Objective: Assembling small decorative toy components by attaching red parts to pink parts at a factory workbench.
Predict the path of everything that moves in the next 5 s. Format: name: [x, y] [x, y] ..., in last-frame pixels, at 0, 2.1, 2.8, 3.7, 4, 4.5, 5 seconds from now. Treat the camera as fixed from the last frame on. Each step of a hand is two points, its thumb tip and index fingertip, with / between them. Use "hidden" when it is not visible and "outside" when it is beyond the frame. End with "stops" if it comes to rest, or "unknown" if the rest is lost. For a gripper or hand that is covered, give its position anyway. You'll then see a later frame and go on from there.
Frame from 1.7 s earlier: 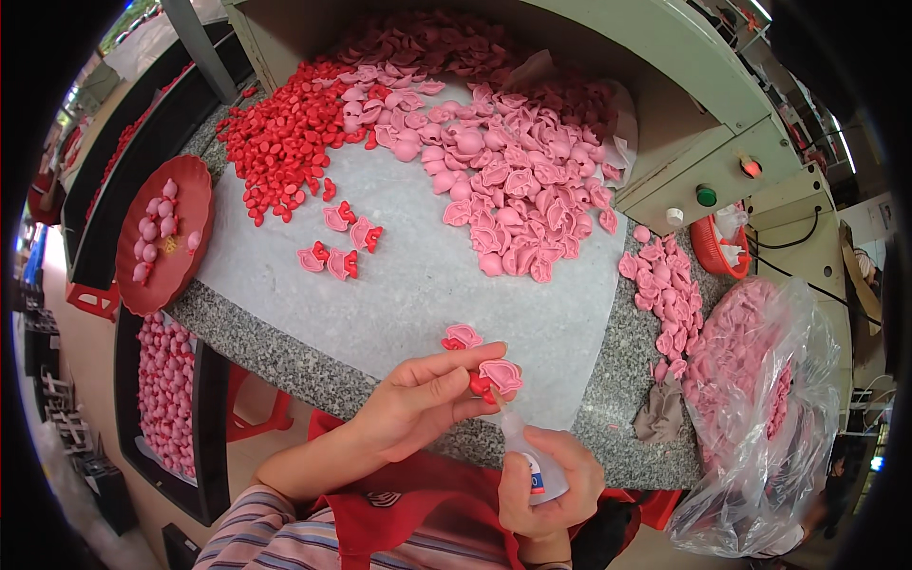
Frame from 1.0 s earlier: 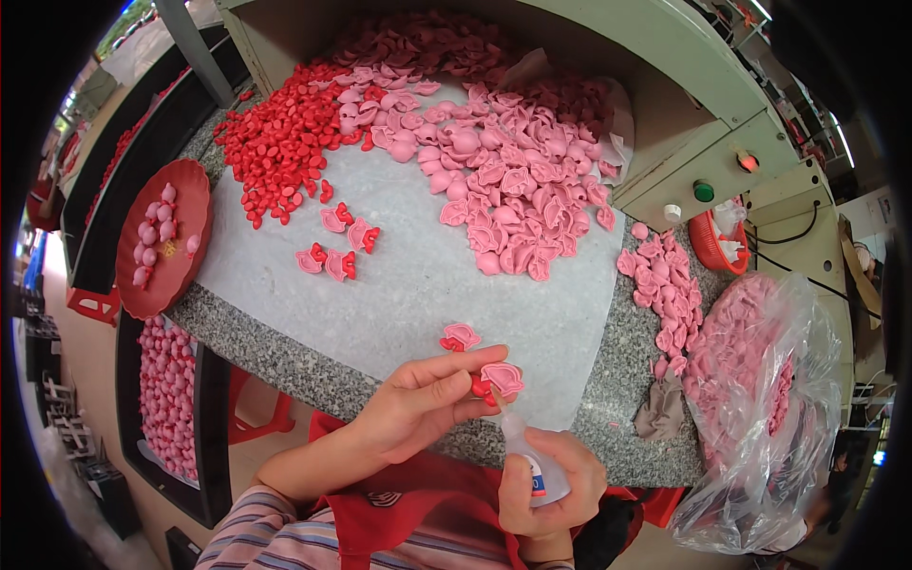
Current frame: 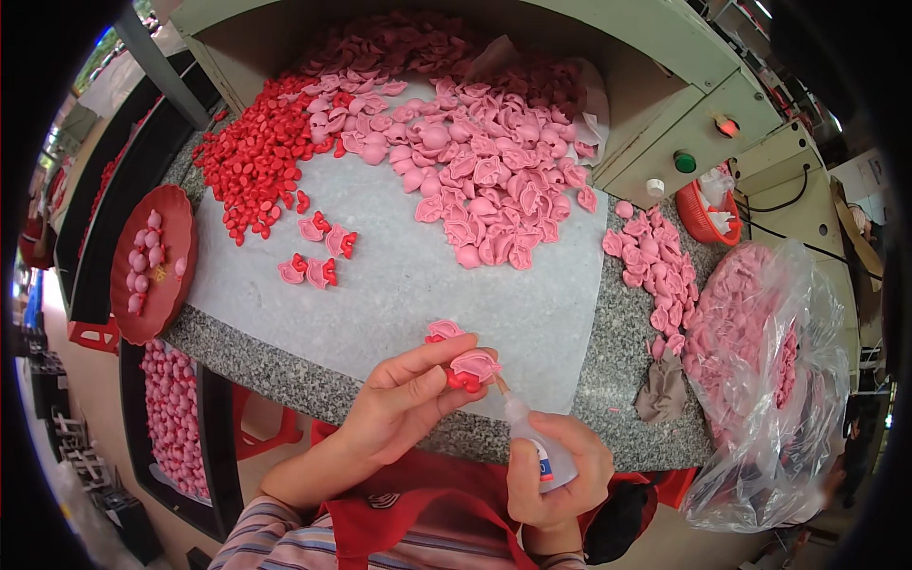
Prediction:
small glue bottle: [542, 453] [533, 461] [518, 466] [513, 463] [528, 466] [660, 331] [589, 372]
right hand: [516, 434]/[543, 414] [507, 443]/[526, 421] [496, 450]/[513, 430] [490, 448]/[509, 425] [502, 449]/[524, 426] [657, 326]/[670, 322] [569, 358]/[578, 344]

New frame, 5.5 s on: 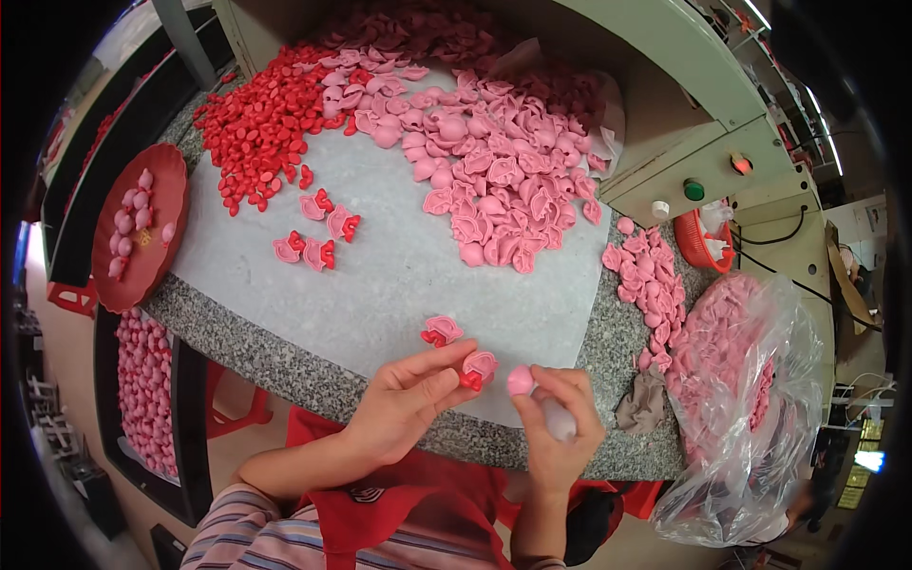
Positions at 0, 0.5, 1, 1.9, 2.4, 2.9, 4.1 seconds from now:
small glue bottle: [557, 419] [530, 435] [504, 455] [515, 434] [523, 409] [511, 420] [487, 414]
pink toy body with red feet: [477, 369] [483, 382] [468, 388] [465, 400] [474, 377] [465, 389] [449, 369]
pink toy half shell: [520, 380] [494, 389] [477, 392] [471, 404] [471, 371] [460, 386] [441, 367]
left hand: [447, 373]/[468, 342] [462, 397]/[483, 358] [464, 414]/[473, 368] [454, 407]/[469, 384] [451, 359]/[481, 346] [447, 416]/[474, 358] [422, 361]/[458, 352]
right hand: [516, 393]/[530, 371] [483, 406]/[510, 386] [475, 406]/[489, 398] [458, 419]/[485, 385] [465, 404]/[488, 365] [456, 408]/[480, 373] [440, 388]/[469, 376]

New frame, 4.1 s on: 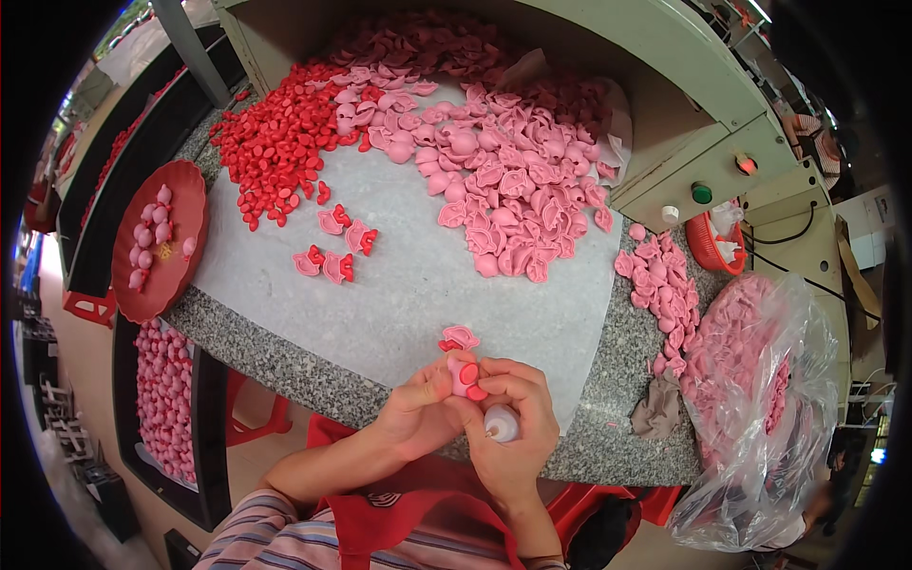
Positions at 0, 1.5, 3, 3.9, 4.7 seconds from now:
small glue bottle: [502, 422] [511, 418] [520, 426] [513, 412] [543, 414]
pink toy half shell: [457, 376] [454, 374] [462, 383] [469, 384] [472, 397]
left hand: [438, 370]/[473, 361] [431, 372]/[470, 349] [457, 387]/[475, 359] [473, 397]/[479, 358] [482, 416]/[476, 378]
right hand: [457, 397]/[485, 384] [460, 397]/[485, 375] [484, 395]/[493, 389] [480, 394]/[483, 377] [498, 401]/[497, 386]

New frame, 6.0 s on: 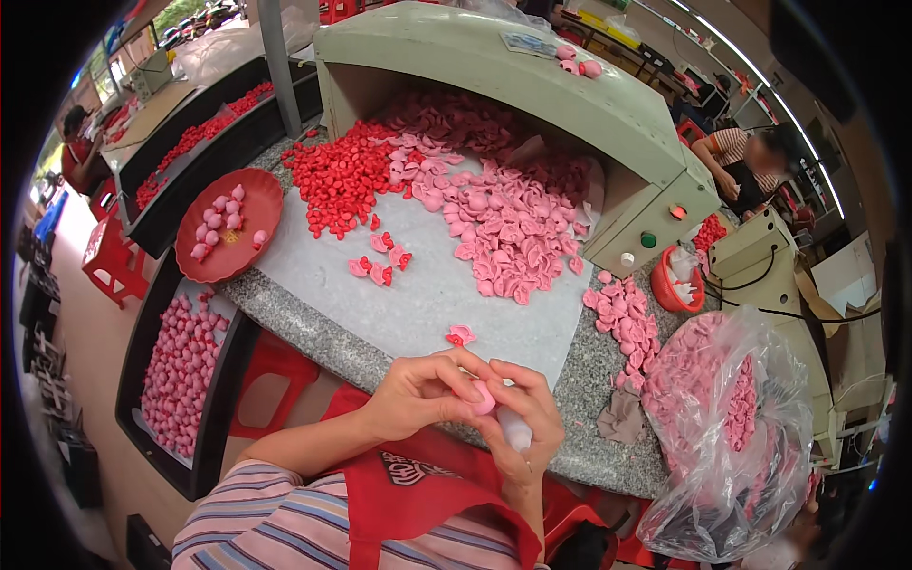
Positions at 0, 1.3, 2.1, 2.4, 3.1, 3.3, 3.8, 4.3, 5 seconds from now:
small glue bottle: [516, 430] [511, 311] [537, 330] [536, 333] [542, 337] [553, 338] [547, 343] [540, 348] [517, 335]
pink toy body with red feet: [480, 396] [443, 235] [487, 272] [488, 275] [493, 269] [506, 260] [505, 262] [498, 265] [359, 205]
pink toy half shell: [482, 399] [443, 238] [487, 276] [488, 278] [491, 272] [503, 260] [502, 260] [495, 262] [359, 204]
left hand: [470, 412]/[471, 396] [451, 294]/[472, 287] [490, 337]/[509, 311] [491, 340]/[511, 316] [497, 342]/[515, 317] [499, 323]/[510, 293] [500, 331]/[512, 312] [494, 329]/[498, 317] [274, 214]/[263, 201]
right hand: [472, 413]/[491, 381] [472, 313]/[474, 293] [503, 336]/[503, 315] [503, 341]/[505, 320] [505, 343]/[511, 317] [506, 338]/[523, 305] [495, 343]/[518, 315] [490, 340]/[508, 316] [487, 328]/[498, 305]

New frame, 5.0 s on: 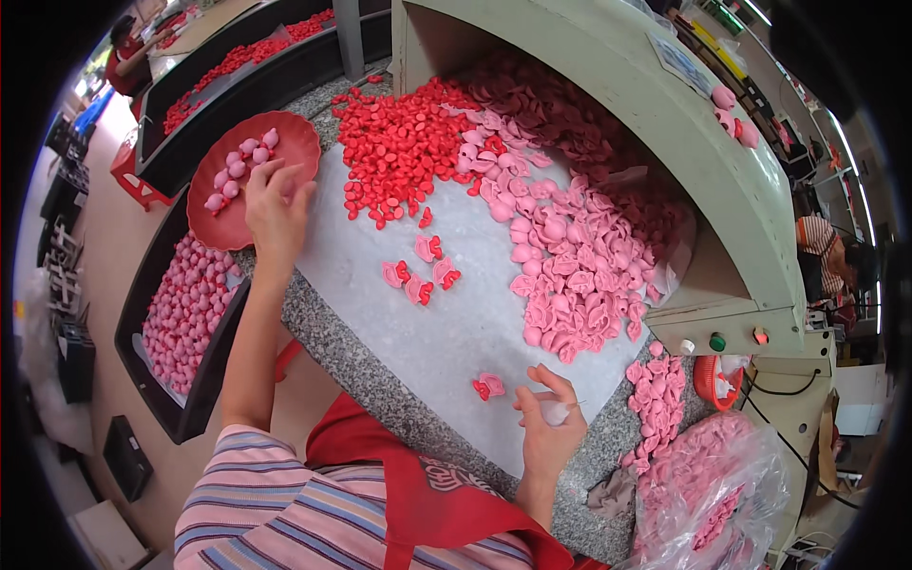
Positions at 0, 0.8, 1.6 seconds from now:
small glue bottle: [551, 409] [564, 436] [558, 457]
pink toy body with red feet: [412, 252] [308, 146] [308, 146]
pink toy half shell: [412, 250] [308, 146] [308, 146]
pink toy body with red feet: [489, 385] [522, 421] [546, 422]
left hand: [307, 182]/[296, 165] [528, 406]/[533, 405] [542, 398]/[557, 391]
right hand: [523, 390]/[543, 367] [536, 414]/[547, 406] [545, 426]/[566, 417]

